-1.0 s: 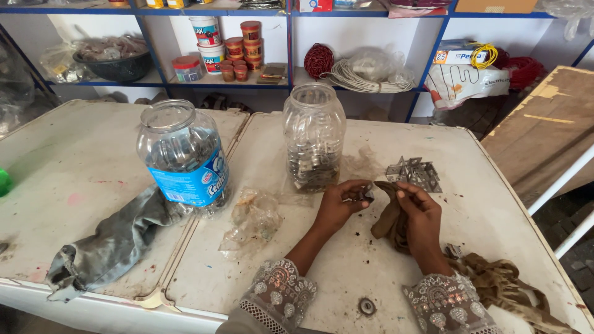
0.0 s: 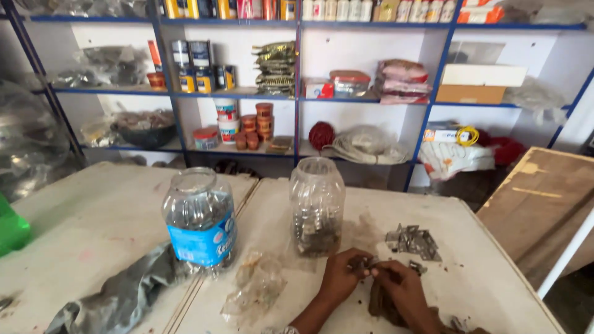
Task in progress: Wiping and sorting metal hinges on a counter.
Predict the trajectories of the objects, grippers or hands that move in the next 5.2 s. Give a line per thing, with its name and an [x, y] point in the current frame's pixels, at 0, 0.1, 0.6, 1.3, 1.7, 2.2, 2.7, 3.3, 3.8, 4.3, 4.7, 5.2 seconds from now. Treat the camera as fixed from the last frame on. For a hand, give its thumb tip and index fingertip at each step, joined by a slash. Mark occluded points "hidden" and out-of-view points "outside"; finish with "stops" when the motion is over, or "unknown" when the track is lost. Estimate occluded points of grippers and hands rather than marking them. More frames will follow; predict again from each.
left hand: [367, 271]/[370, 258] [366, 269]/[369, 257] [370, 278]/[371, 261] [375, 278]/[374, 258] [376, 278]/[373, 264] [374, 278]/[371, 264] [376, 277]/[376, 263] [375, 277]/[369, 262] [374, 277]/[371, 253] [371, 275]/[368, 258] [370, 269]/[361, 258] [379, 272]/[365, 265]
right hand: [375, 272]/[373, 269] [373, 272]/[371, 269] [377, 272]/[373, 269] [380, 267]/[378, 263] [380, 270]/[381, 264] [379, 273]/[383, 266] [397, 262]/[395, 261] [386, 267]/[375, 262] [384, 270]/[380, 266] [376, 281]/[373, 264] [379, 272]/[381, 264] [380, 275]/[378, 262]

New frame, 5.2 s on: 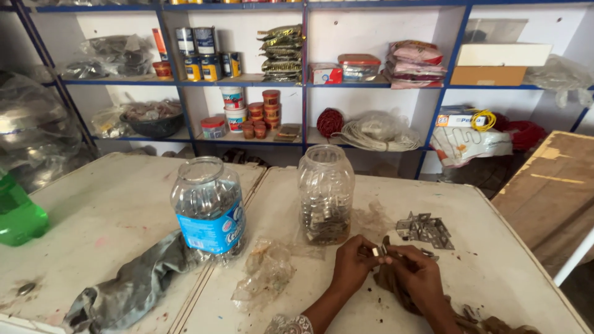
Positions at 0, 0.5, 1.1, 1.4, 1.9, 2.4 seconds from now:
small metal hinge: [378, 251] [384, 256] [375, 254] [358, 225] hidden hidden
olive-brown rag: [393, 281] [400, 286] [446, 286] [460, 285] [465, 284] [446, 288]
left hand: [388, 260]/[373, 253] [383, 264]/[374, 257] [380, 259]/[372, 248] [361, 232]/[356, 224] [342, 156]/[334, 148] outside/[375, 328]
right hand: [389, 262]/[387, 250] [392, 262]/[392, 255] [463, 248]/[466, 252] [482, 247]/[484, 252] [477, 241]/[481, 241] [460, 247]/[457, 246]

